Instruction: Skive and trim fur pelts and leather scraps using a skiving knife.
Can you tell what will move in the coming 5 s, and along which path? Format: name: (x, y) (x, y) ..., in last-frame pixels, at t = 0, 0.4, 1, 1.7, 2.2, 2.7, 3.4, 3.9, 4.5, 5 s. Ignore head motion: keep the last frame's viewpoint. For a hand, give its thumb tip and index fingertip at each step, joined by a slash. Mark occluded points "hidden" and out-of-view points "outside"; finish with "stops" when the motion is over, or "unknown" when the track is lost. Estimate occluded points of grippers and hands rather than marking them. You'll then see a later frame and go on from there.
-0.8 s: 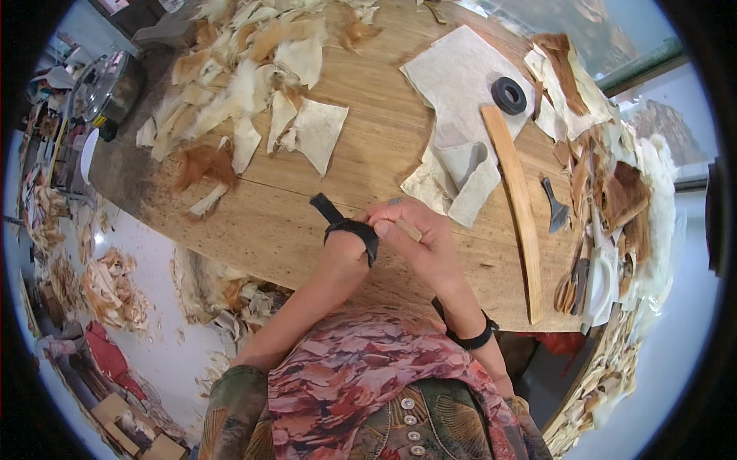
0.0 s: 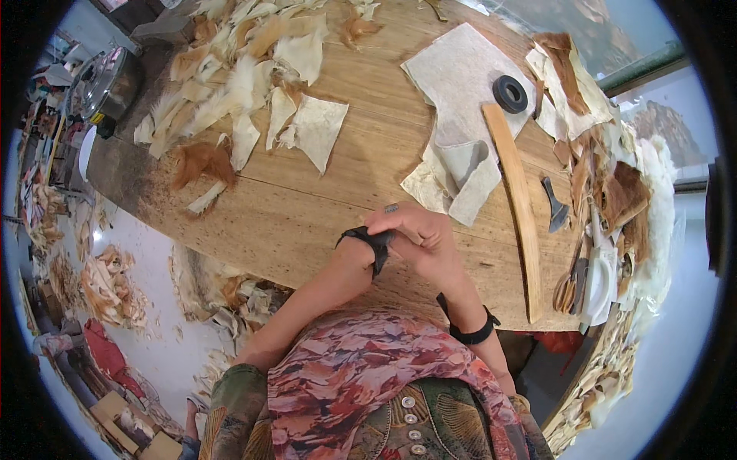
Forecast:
left hand: (377, 257)/(394, 249) (384, 248)/(397, 223) (383, 269)/(400, 225) (386, 266)/(378, 220) (309, 284)/(333, 287) (285, 391)/(309, 381) (279, 412)/(298, 405) (293, 393)/(311, 385) (284, 401)/(305, 394) (279, 400)/(298, 390)
right hand: (385, 239)/(375, 223) (382, 257)/(374, 220) (394, 241)/(382, 220) (374, 246)/(365, 219) (327, 295)/(315, 278) (283, 370)/(269, 358) (268, 396)/(278, 396) (281, 400)/(292, 398) (277, 401)/(285, 397) (262, 378)/(273, 377)

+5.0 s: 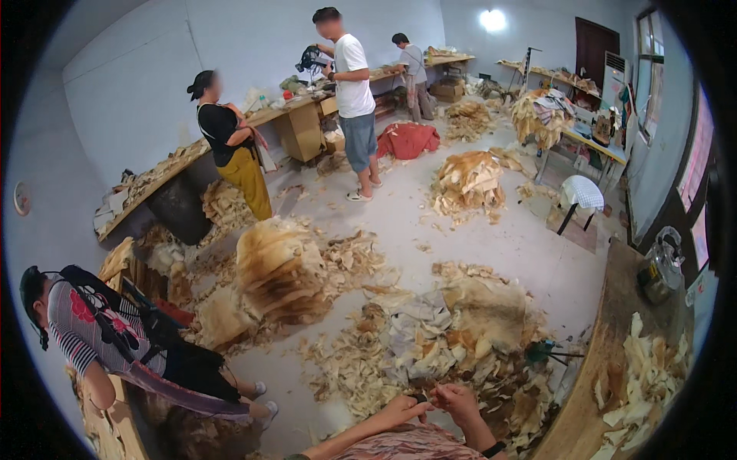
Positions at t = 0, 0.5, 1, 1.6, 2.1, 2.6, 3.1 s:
left hand: (427, 402)/(423, 418) (425, 405)/(422, 418) (422, 405)/(424, 416) (425, 415)/(432, 418) (426, 409)/(419, 424) (430, 389)/(430, 403) (434, 387)/(437, 400)
right hand: (441, 386)/(434, 393) (432, 387)/(427, 395) (424, 377)/(421, 383) (426, 377)/(424, 383) (425, 356)/(423, 359) (418, 329)/(418, 327) (433, 336)/(437, 330)

